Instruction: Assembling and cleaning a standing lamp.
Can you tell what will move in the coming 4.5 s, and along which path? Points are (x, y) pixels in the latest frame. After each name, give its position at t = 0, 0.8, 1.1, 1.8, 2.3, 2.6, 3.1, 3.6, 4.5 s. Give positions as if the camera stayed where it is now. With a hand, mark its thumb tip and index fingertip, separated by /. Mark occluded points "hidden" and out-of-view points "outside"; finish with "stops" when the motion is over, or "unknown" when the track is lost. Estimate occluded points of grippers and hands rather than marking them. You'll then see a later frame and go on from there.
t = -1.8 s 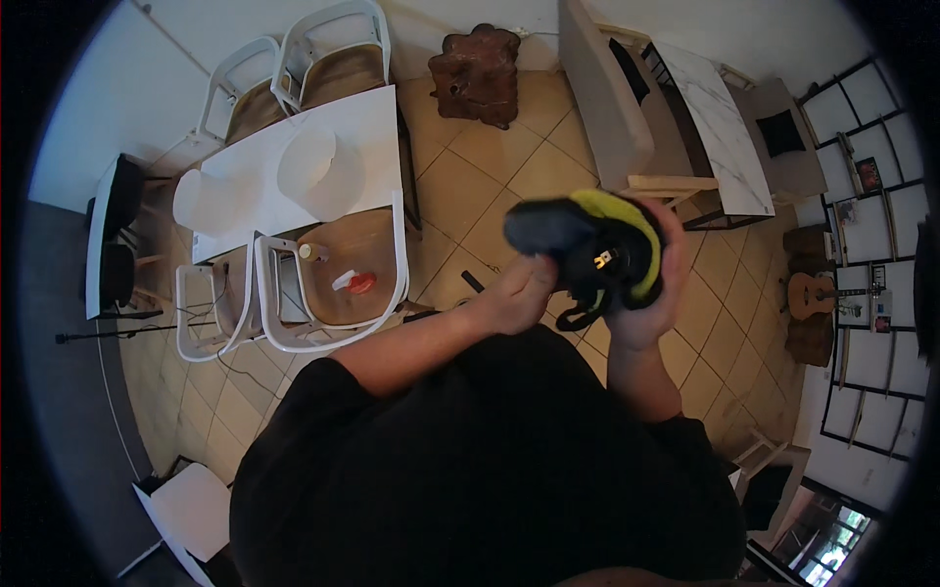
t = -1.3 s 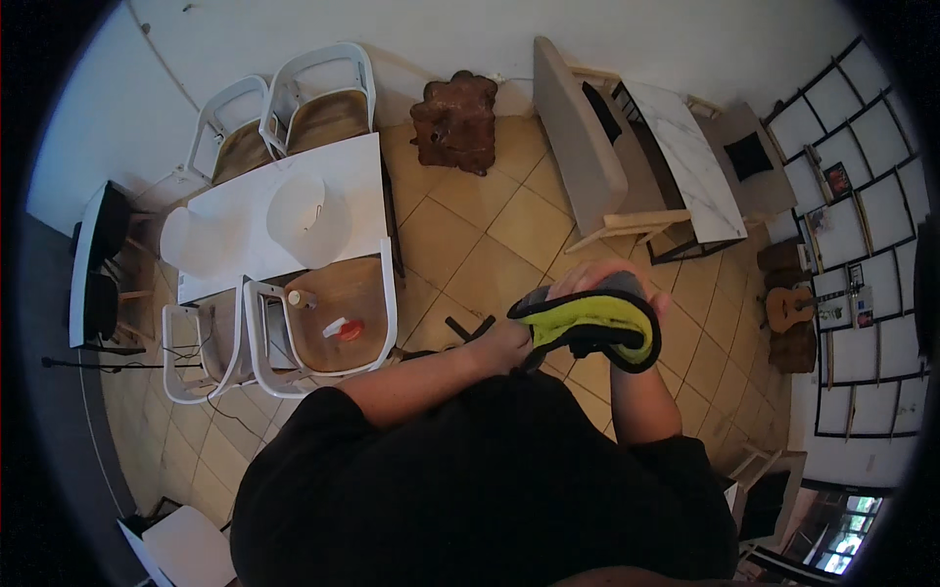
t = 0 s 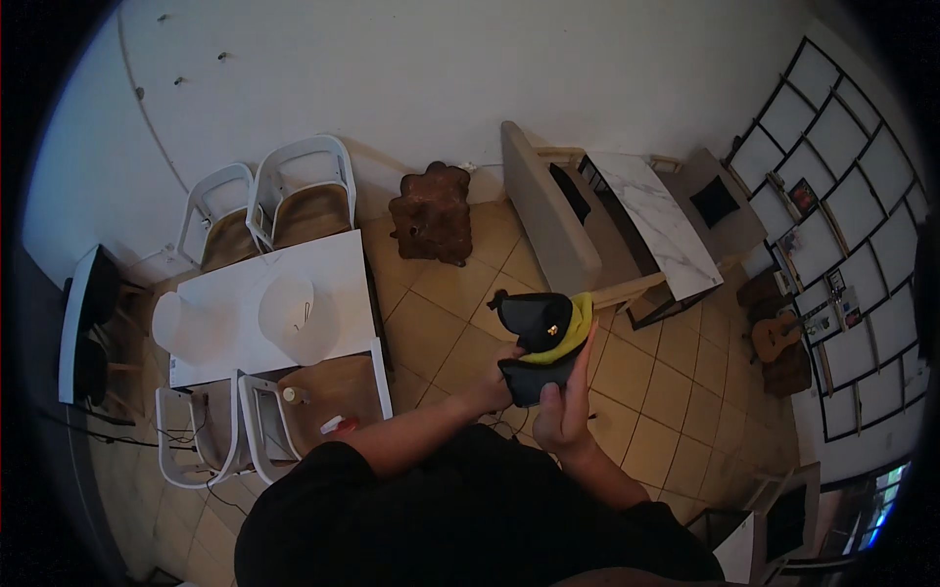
black floor lamp stand: (540, 323) (497, 356) (521, 380) (552, 384) (558, 355) (549, 329) (529, 304) (521, 322) (539, 302)
yellow and grey cloth: (549, 352) (551, 354) (537, 327) (617, 385) (543, 394) (524, 370) (501, 345) (491, 365) (495, 330)
left hand: (541, 380)/(547, 352) (528, 398)/(546, 376) (519, 381)/(526, 371) (519, 410)/(525, 402) (518, 404)/(522, 392) (510, 395)/(511, 367) (498, 380)/(499, 373) stops
right hand: (545, 384)/(582, 326) (547, 371)/(537, 319) (517, 342)/(557, 292) (639, 379)/(636, 333) (549, 401)/(540, 381) (534, 363)/(527, 339) (514, 343)/(508, 329) (501, 357)/(495, 347) (512, 333)/(513, 317)

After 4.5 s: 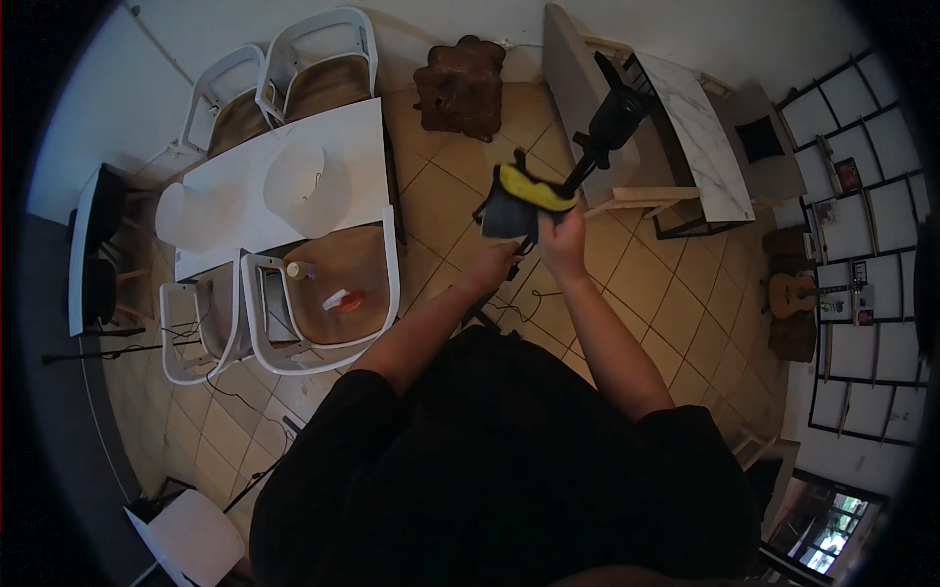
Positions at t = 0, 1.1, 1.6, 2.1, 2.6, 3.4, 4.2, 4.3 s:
black floor lamp stand: (574, 179) (577, 244) (595, 291) (584, 282) (549, 261) (541, 284) (519, 293) (519, 294)
yellow and grey cloth: (523, 200) (540, 278) (580, 318) (561, 317) (537, 296) (574, 300) (592, 324) (594, 325)
left hand: (516, 259)/(514, 250) (406, 281)/(410, 294) (441, 270)/(442, 279) (451, 309)/(452, 316) (398, 374)/(397, 378) (344, 274)/(335, 274) (342, 233)/(327, 224) (344, 235)/(329, 225)
right hand: (542, 206)/(546, 189) (546, 269)/(538, 250) (549, 293)/(538, 300) (551, 289)/(530, 284) (541, 266)/(520, 266) (570, 281)/(560, 272) (596, 300)/(598, 288) (596, 300)/(599, 288)

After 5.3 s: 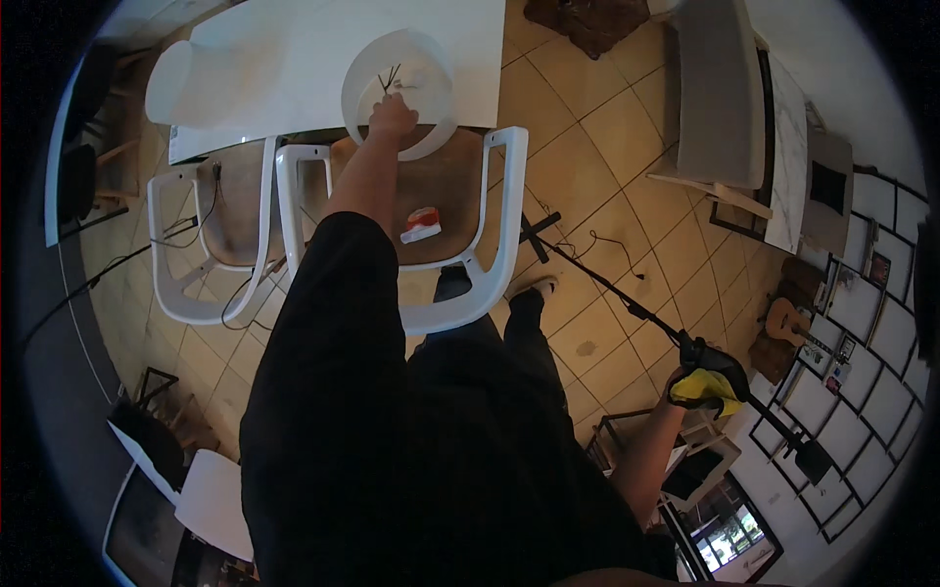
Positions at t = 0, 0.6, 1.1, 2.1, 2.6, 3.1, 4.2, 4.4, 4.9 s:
black floor lamp stand: (676, 338) (669, 330) (669, 333) (757, 427) stops
yellow and grey cloth: (708, 382) (714, 399) (710, 406) (708, 350) (661, 420) (681, 413) (679, 434) (686, 433) (688, 429)
white light bulb: hidden hidden hidden (590, 372) (638, 391) (682, 408) (700, 413) stops
left hand: (412, 113)/(397, 101) (413, 101)/(413, 68) (419, 95)/(410, 79) (598, 375)/(595, 345) (671, 407)/(662, 399) (679, 422)/(696, 409) (700, 429)/(710, 418) (697, 426)/(709, 415) (704, 431)/(710, 420)
right hand: (717, 363)/(725, 353) (718, 375)/(729, 369) (715, 377)/(727, 373) (720, 353)/(721, 333) (668, 418)/(685, 402) (688, 412)/(701, 396) (683, 422)/(703, 402) (682, 433)/(711, 414) (690, 430)/(714, 399)

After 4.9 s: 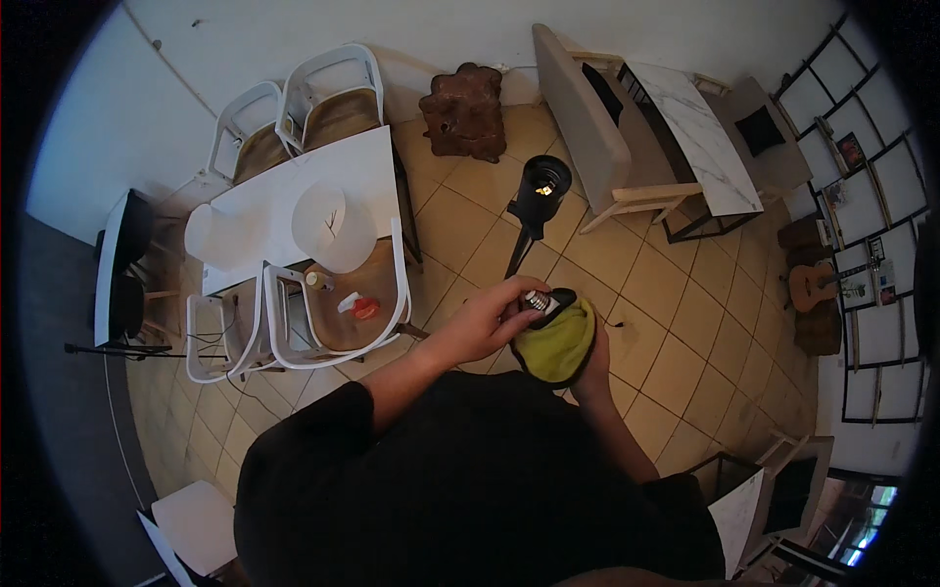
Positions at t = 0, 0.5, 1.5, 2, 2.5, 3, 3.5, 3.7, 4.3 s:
yellow and grey cloth: (555, 342) (559, 357) (558, 322) (560, 331) (541, 349) (551, 351) (559, 356) (547, 354) (569, 362)
white light bulb: (542, 302) (534, 310) (536, 299) (542, 305) (537, 306) (527, 317) (526, 324) (516, 316) (541, 344)
left hand: (537, 313)/(536, 298) (533, 305)/(530, 300) (537, 307)/(530, 301) (541, 314)/(532, 301) (539, 325)/(539, 300) (534, 332)/(539, 310) (531, 328)/(528, 323) (508, 317)/(508, 313) (540, 355)/(537, 341)
right hand: (550, 338)/(567, 297) (563, 333)/(567, 295) (572, 301)/(564, 282) (582, 309)/(573, 293) (571, 314)/(562, 292) (559, 329)/(557, 304) (563, 333)/(551, 310) (556, 344)/(556, 310) (569, 351)/(560, 317)

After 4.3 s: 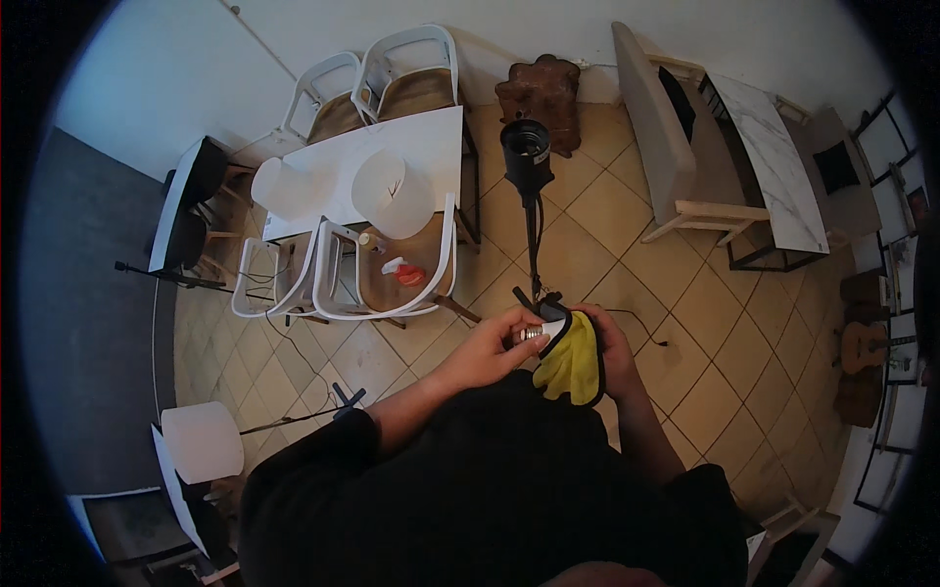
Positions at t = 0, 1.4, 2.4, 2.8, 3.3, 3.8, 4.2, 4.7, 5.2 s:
black floor lamp stand: (530, 220) (548, 173) hidden hidden (525, 154) (523, 147) hidden hidden hidden
yellow and grey cloth: (568, 357) (517, 130) (463, 161) (446, 145) (485, 126) (508, 104) (486, 121) (505, 135) (454, 117)
white light bulb: (543, 332) hidden hidden hidden hidden (498, 119) hidden hidden hidden
left hand: (540, 342)/(542, 329) (550, 187)/(551, 151) (546, 185)/(526, 120) (541, 189)/(505, 118) (544, 142)/(533, 104) (539, 145)/(532, 109) (548, 171)/(542, 123) (550, 163)/(543, 94) (554, 157)/(539, 104)
right hand: (570, 346)/(569, 309) (564, 149)/(496, 93) (508, 151)/(482, 89) (463, 101)/(444, 89) (467, 69)/(518, 54) (513, 89)/(522, 47) (501, 120)/(488, 67) (550, 96)/(521, 55) (483, 113)/(463, 49)

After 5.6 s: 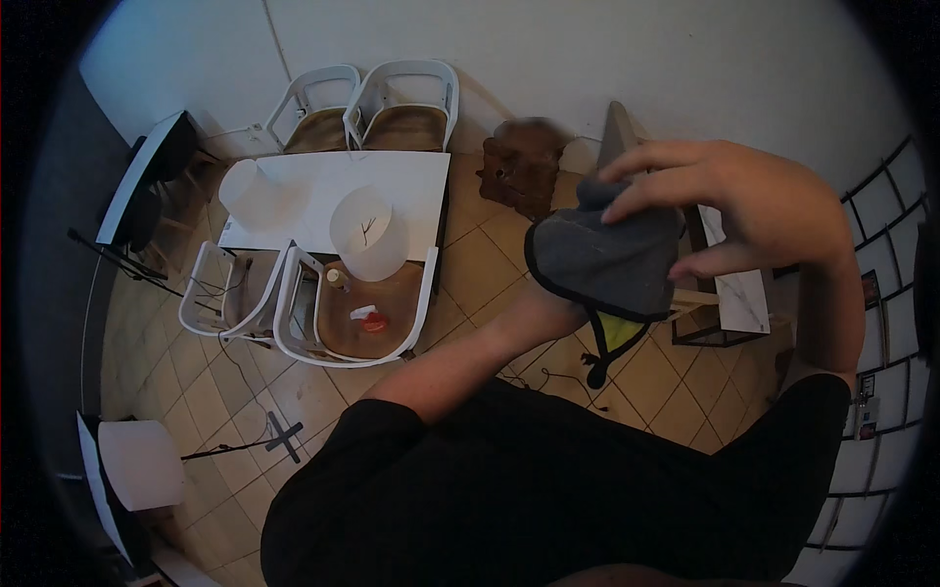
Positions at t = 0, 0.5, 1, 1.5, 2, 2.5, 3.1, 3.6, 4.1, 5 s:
yellow and grey cloth: (608, 261) (606, 265) (638, 251) (608, 267) (624, 223) (586, 274) (590, 279) (584, 268) (600, 258) (615, 260)
left hand: (630, 288)/(637, 232) (625, 290)/(632, 225) (622, 276)/(620, 229) (620, 294)/(628, 240) (629, 294)/(633, 225) (616, 296)/(630, 249) (627, 289)/(640, 246) (620, 266)/(627, 230) (631, 294)/(647, 259) (628, 311)/(643, 264)
right hand: (632, 275)/(612, 189) (657, 251)/(638, 190) (660, 279)/(621, 215) (637, 244)/(618, 204) (668, 144)/(659, 120) (631, 276)/(609, 225) (625, 268)/(614, 237) (612, 224)/(623, 206) (631, 276)/(613, 234) (653, 288)/(621, 268)

